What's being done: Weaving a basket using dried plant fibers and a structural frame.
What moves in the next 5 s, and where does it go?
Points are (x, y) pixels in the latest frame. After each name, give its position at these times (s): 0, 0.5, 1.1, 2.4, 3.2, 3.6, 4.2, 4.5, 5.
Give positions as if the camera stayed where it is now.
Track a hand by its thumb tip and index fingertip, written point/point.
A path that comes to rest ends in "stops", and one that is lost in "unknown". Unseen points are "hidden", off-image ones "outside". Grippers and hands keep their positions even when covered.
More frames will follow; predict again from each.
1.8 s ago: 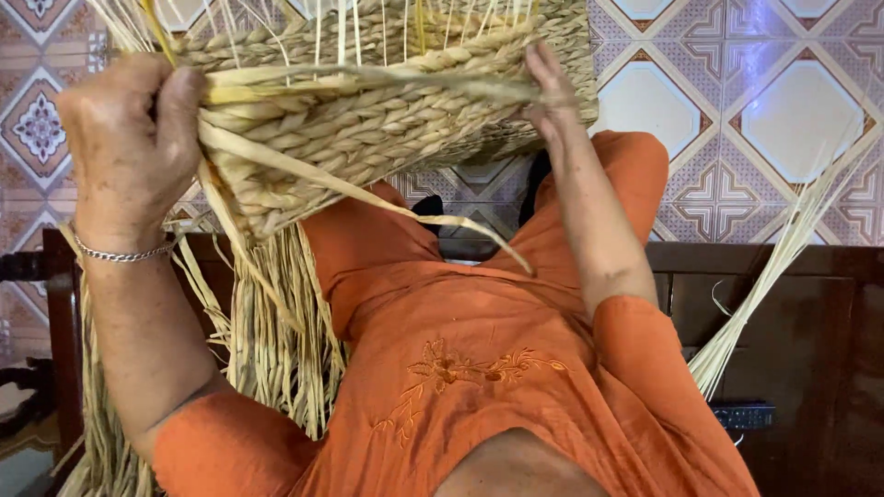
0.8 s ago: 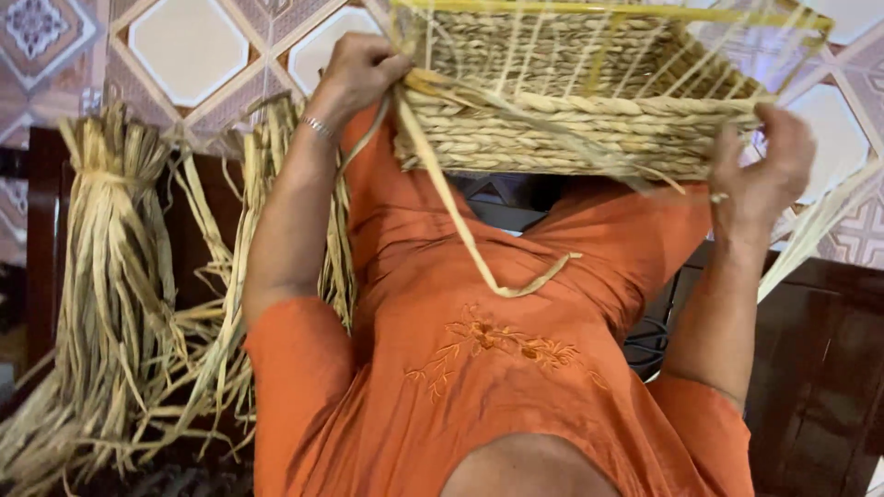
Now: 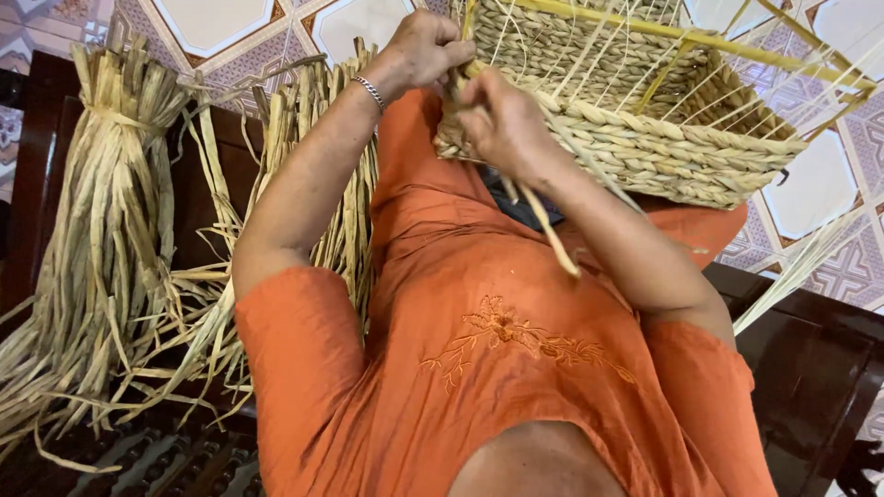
woven basket with yellow frame: (642, 104) (651, 113) (664, 111) (651, 110) (653, 111) (655, 112) (630, 112) (605, 115) (602, 115)
left hand: (473, 45)/(459, 64) (485, 59)/(472, 42) (500, 111)/(503, 87) (494, 64)/(504, 59) (524, 122)/(511, 96) (508, 101)/(506, 92) (502, 67)/(506, 16) (348, 89)/(341, 78) (325, 113)/(324, 114)
right hand: (469, 115)/(473, 101) (533, 108)/(542, 98) (539, 92)/(540, 72) (488, 149)/(526, 141) (572, 88)/(581, 94) (537, 96)/(564, 85) (556, 102)/(577, 113) (554, 110)/(579, 125) (551, 120)/(563, 119)

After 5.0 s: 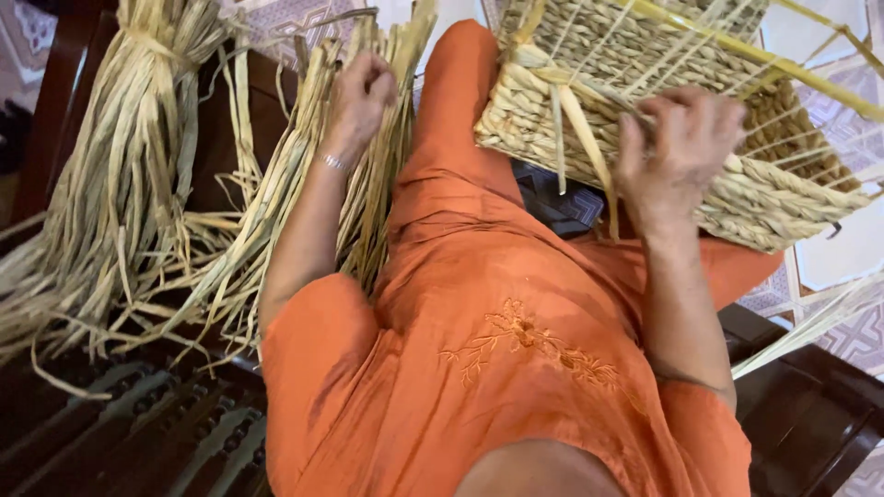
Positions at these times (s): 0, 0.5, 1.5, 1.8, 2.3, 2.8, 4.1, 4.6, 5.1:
woven basket with yellow frame: (684, 117) (705, 120) (744, 124) (734, 122) (732, 120) (743, 126) (730, 120) (733, 126) (723, 120)
dried plant fiber strand: (380, 117) (683, 161) (752, 144) (741, 144) (719, 158) hidden hidden hidden hidden
left hand: (384, 75)/(383, 76) (536, 111)/(542, 103) (579, 92)/(566, 94) (586, 75)/(579, 66) (593, 66)/(616, 52) (599, 120)/(633, 60) (628, 57)/outside (607, 105)/(650, 81) (625, 87)/(634, 79)
right hand: (627, 115)/(640, 116) outside/(871, 109) (608, 86)/(629, 93) (603, 85)/(624, 89) (598, 135)/(620, 104) (656, 87)/(663, 74) (648, 126)/(689, 118) (701, 122)/(700, 104) (689, 108)/(699, 101)

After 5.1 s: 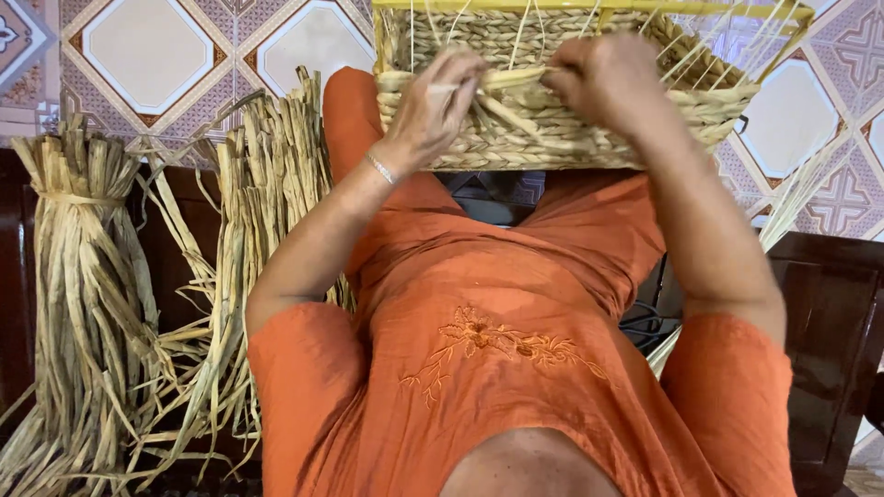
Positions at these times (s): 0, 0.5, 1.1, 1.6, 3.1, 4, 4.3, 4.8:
dried plant fiber strand: hidden hidden hidden hidden (314, 217) (441, 206) (624, 186) (641, 104)
left hand: (478, 86)/(483, 76) (478, 97)/(472, 83) (475, 68)/(493, 45) (496, 121)/(518, 87) (331, 122)/(327, 117) (477, 179)/(478, 174) (496, 113)/(497, 82) (498, 108)/(495, 107)
right hand: (535, 84)/(543, 75) (505, 86)/(531, 78) (531, 139)/(558, 122) (549, 76)/(563, 79) (596, 108)/(612, 97) (513, 162)/(499, 146) (827, 77)/(805, 65) (549, 88)/(559, 94)

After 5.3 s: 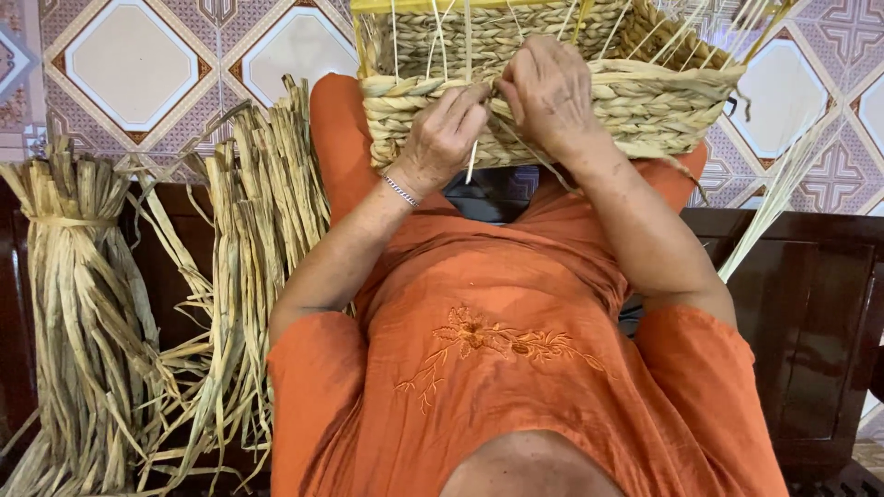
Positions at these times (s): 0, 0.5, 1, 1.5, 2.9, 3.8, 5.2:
woven basket with yellow frame: (550, 77) (546, 75) (553, 75) (547, 79) (539, 82) (534, 83) (530, 74)
left hand: (480, 108)/(473, 113) (485, 53)/(487, 27) (505, 101)/(529, 68) (517, 82)/(523, 63) (526, 119)/(533, 87) (509, 70)/(511, 63) (532, 50)/(524, 23)
right hand: (503, 80)/(519, 78) (522, 120)/(550, 93) (558, 72)/(563, 65) (558, 73)/(565, 75) (594, 59)/(588, 49) (555, 87)/(587, 85) (773, 22)/(768, 18)

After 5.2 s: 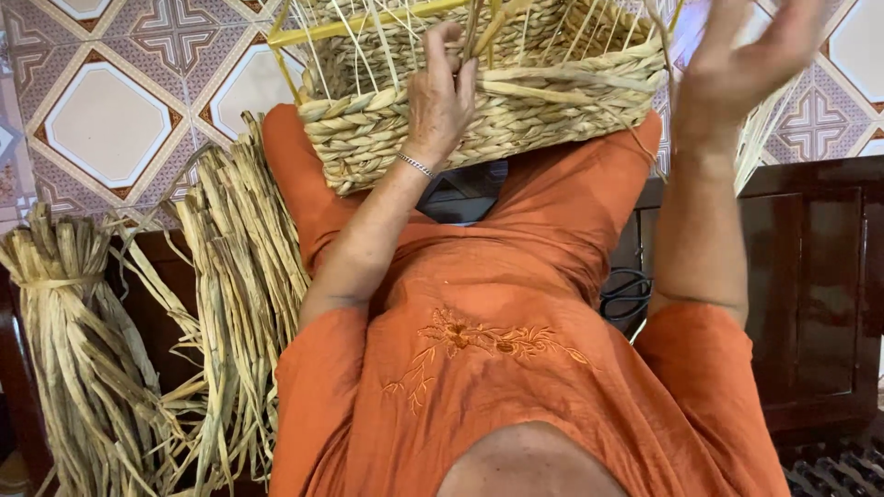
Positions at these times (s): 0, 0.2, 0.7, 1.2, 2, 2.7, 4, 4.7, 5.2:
woven basket with yellow frame: (472, 83) (471, 87) (472, 88) (471, 79) (448, 80) (450, 82) (448, 84) (448, 84) (450, 76)
dried plant fiber strand: hidden hidden hidden hidden hidden hidden (285, 288) (577, 146) (596, 122)
dried plant fiber strand: hidden hidden hidden hidden hidden hidden (278, 300) (362, 265) (376, 240)
left hand: (471, 59)/(457, 36) (472, 52)/(462, 49) (473, 91)/(480, 99) (339, 98)/(317, 81) (242, 58)/(252, 77) (257, 72)/(266, 89) (296, 208)/(283, 205) (415, 191)/(395, 173) (457, 113)/(464, 90)
right hand: (681, 1)/outside (504, 82)/(502, 69) (488, 54)/(474, 26) (520, 48)/(515, 35) (535, 61)/(516, 84) (576, 80)/(564, 84) (546, 162)/(539, 156) (707, 71)/(690, 67) (788, 71)/(799, 62)

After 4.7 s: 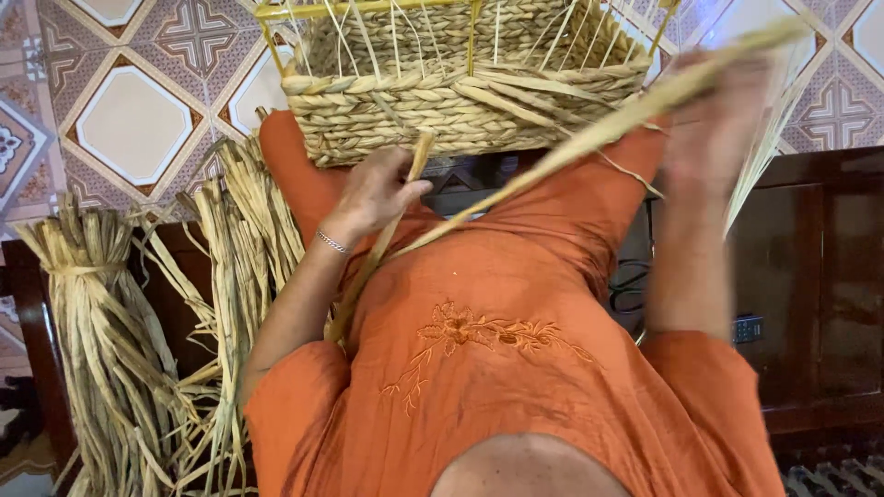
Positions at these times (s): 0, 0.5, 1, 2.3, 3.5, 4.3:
dried plant fiber strand: (594, 138) (614, 113) (636, 86) (611, 100) (594, 156) (591, 147)
dried plant fiber strand: (373, 255) (387, 231) (406, 209) hidden hidden hidden
left hand: (427, 183)/(408, 164) (472, 103)/(479, 80) (478, 104)/(483, 92) (485, 87)/(503, 40) (505, 87)/(514, 51) (510, 54)/(500, 51)
right hand: (734, 60)/(716, 56) (822, 59)/(835, 50) (529, 78)/(537, 68) (557, 105)/(559, 77) (560, 57)/(573, 59) (536, 85)/(562, 80)

